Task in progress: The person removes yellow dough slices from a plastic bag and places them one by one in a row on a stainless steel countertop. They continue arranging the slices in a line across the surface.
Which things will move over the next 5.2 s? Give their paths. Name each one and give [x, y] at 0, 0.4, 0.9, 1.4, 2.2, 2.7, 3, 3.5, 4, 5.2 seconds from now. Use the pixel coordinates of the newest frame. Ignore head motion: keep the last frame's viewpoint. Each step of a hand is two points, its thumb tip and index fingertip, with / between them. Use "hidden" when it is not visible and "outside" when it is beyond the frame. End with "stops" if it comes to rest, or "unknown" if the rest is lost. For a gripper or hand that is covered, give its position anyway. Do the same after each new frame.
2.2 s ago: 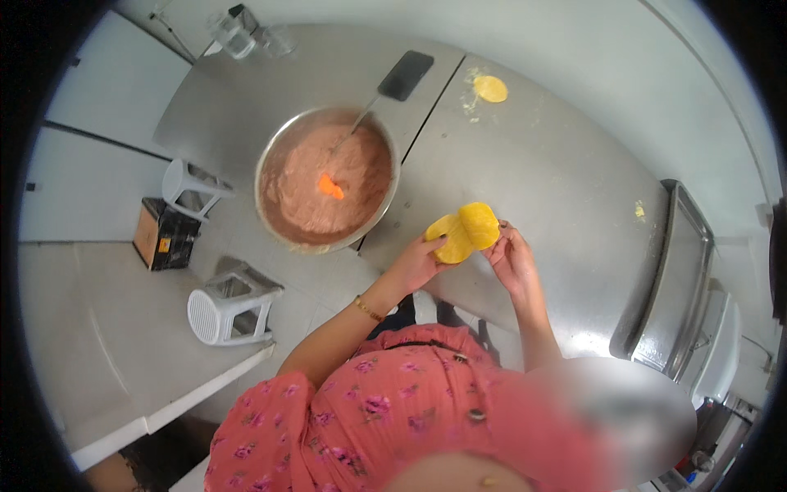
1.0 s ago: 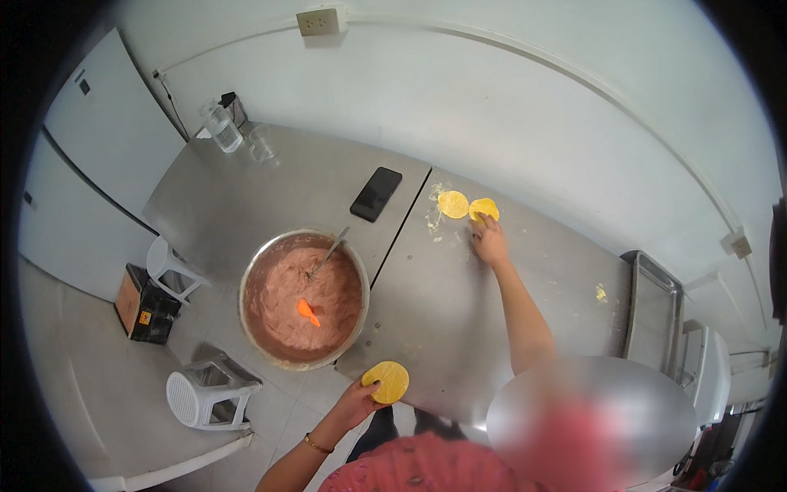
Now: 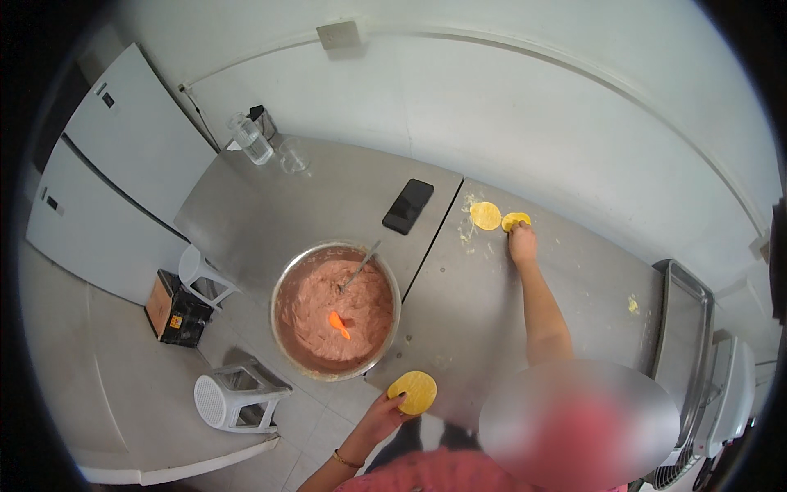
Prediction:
stack of yellow dough slices: [412, 392] [414, 391] [414, 394] [413, 394] [413, 396] [428, 394] [438, 390] [444, 389] [445, 388] [453, 392]
left hand: [403, 394]/[411, 381] [404, 392]/[413, 380] [401, 394]/[413, 384] [400, 394]/[413, 382] [399, 397]/[413, 386] [412, 391]/[428, 383] [422, 386]/[442, 380] [427, 382]/[448, 380] [428, 381]/[450, 376] [436, 385]/[455, 377]
right hand: [513, 230]/[514, 230] [508, 225]/[509, 222] [496, 232]/[495, 220] [505, 234]/[509, 228] [514, 231]/[506, 222] [540, 239]/[527, 232] [545, 267]/[537, 252] [578, 287]/[574, 311] [574, 314]/[579, 322] unknown

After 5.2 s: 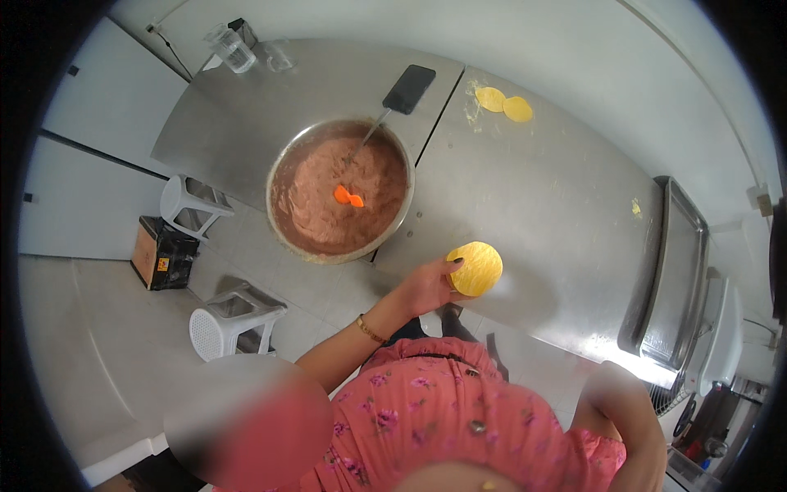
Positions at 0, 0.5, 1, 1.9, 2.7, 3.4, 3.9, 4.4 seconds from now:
stack of yellow dough slices: [475, 268] [474, 269] [475, 267] [484, 269] [468, 268] [491, 250] [480, 246] [434, 265]
left hand: [458, 259]/[475, 253] [461, 260]/[477, 256] [461, 259]/[476, 253] [473, 259]/[489, 255] [453, 257]/[473, 259] [464, 220]/[497, 236] [455, 228]/[487, 234] [409, 256]/[437, 253]
right hand: outside outside outside outside outside [508, 276]/[508, 263] [488, 272]/[497, 253] [504, 118]/[498, 109]

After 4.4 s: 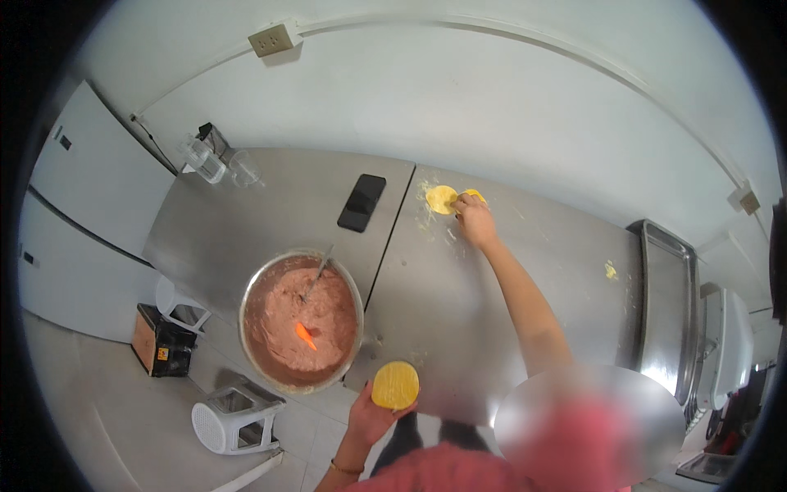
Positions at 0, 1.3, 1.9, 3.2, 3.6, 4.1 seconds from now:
stack of yellow dough slices: [395, 385] [398, 381] [401, 381] [442, 352] [458, 348] [441, 347]
left hand: [369, 381]/[398, 372] [371, 374]/[401, 367] [375, 375]/[404, 368] [417, 349]/[444, 343] [417, 334]/[450, 339] [412, 333]/[444, 318]
right hand: [459, 216]/[452, 207] [444, 210]/[448, 198] [472, 210]/[474, 201] [445, 378]/[444, 369] [465, 354]/[468, 334] [446, 364]/[452, 347]

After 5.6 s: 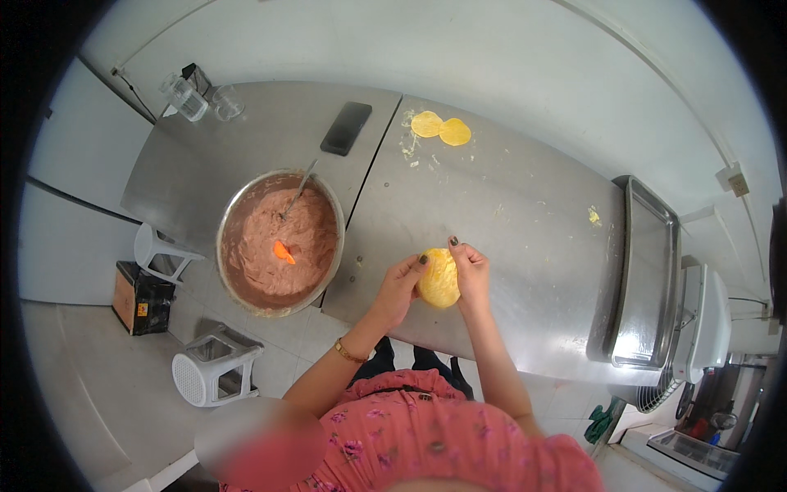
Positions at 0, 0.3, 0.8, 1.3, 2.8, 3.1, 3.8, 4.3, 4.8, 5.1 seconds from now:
stack of yellow dough slices: [438, 277] [440, 275] [439, 276] [427, 267] [424, 263] [422, 263] [421, 264] [411, 264] [395, 284] [396, 293]
round yellow dough slice: hidden hidden hidden hidden hidden hidden hidden [464, 244] [484, 135] [479, 142]
left hand: [423, 259]/[437, 263] [438, 269]/[438, 265] [430, 267]/[436, 263] [424, 254]/[418, 251] [397, 254]/[416, 254] [396, 257]/[412, 255] [400, 263]/[408, 252] [397, 273]/[396, 253] [380, 293]/[379, 272] [381, 301]/[380, 281]
right hand: [453, 237]/[453, 263] [456, 236]/[449, 260] [458, 234]/[441, 257] [436, 263]/[434, 258] [423, 290]/[428, 271] [423, 291]/[425, 280] [423, 281]/[423, 276] [488, 240]/[475, 231] [496, 139]/[502, 127] [481, 158]/[478, 147]

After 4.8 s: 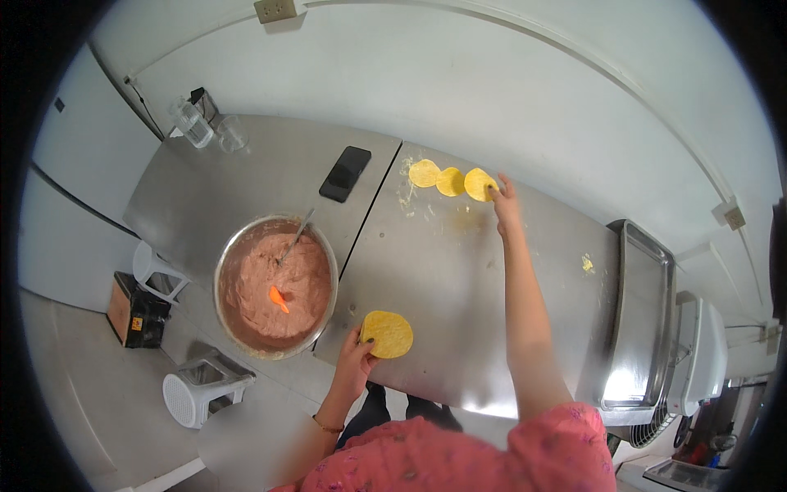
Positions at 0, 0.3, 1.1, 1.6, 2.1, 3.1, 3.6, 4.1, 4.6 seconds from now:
stack of yellow dough slices: [386, 335] [387, 342] [396, 316] [412, 310] [407, 325] [394, 336] [385, 337] [389, 324] [398, 320]
round yellow dough slice: hidden hidden hidden hidden [455, 298] [502, 199] stops
left hand: [371, 343]/[371, 322] [372, 350]/[371, 330] [373, 319]/[380, 306] [391, 315]/[400, 303] [396, 334]/[397, 315] [384, 346]/[380, 326] [376, 346]/[373, 325] [365, 324]/[374, 313] [376, 324]/[388, 314]
right hand: [492, 189]/[498, 176] [477, 207]/[475, 196] [428, 281]/[430, 261] [412, 334]/[413, 328] [478, 289]/[469, 282] [498, 213]/[504, 204] [495, 215]/[501, 205] [414, 301]/[416, 280] [397, 345]/[396, 338]

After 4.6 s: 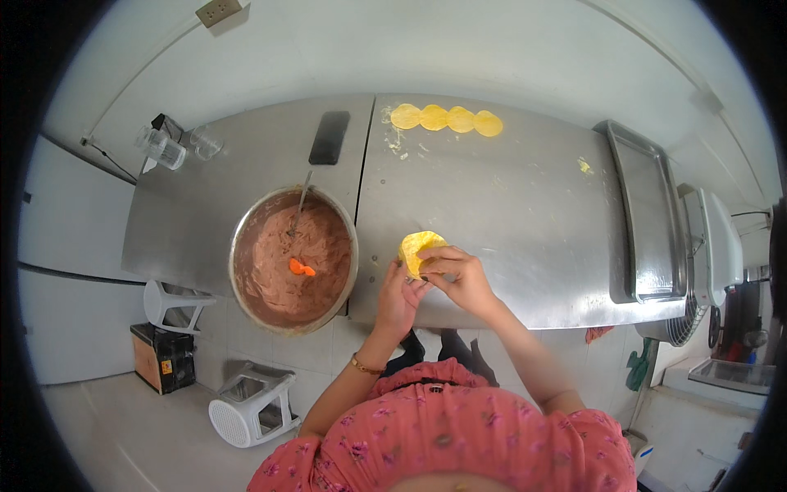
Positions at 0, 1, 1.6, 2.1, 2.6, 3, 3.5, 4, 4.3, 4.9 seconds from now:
stack of yellow dough slices: [423, 253] [441, 266] [463, 276] [464, 277] [456, 286] [460, 261] [469, 255] [452, 252] [437, 264] [446, 267]
round yellow dough slice: hidden [512, 209] [499, 133] [503, 129] [511, 127] stops
round yellow dough slice: hidden hidden hidden hidden hidden hidden hidden [516, 187] [529, 127] [527, 137]
left hand: [402, 264]/[411, 252] [419, 267]/[429, 258] [453, 281]/[450, 268] [454, 282]/[452, 271] [442, 292]/[443, 280] [444, 267]/[450, 259] [450, 258]/[457, 250] [443, 260]/[443, 249] [432, 273]/[432, 261] [438, 275]/[440, 264]
right hand: [430, 277]/[427, 270] [531, 204]/[524, 194] [505, 142]/[502, 131] [507, 139]/[506, 130] [519, 138]/[524, 125] [466, 284]/[465, 261] [477, 276]/[476, 274] [536, 184]/[529, 175] [543, 132]/[547, 126] [531, 149]/[529, 140]

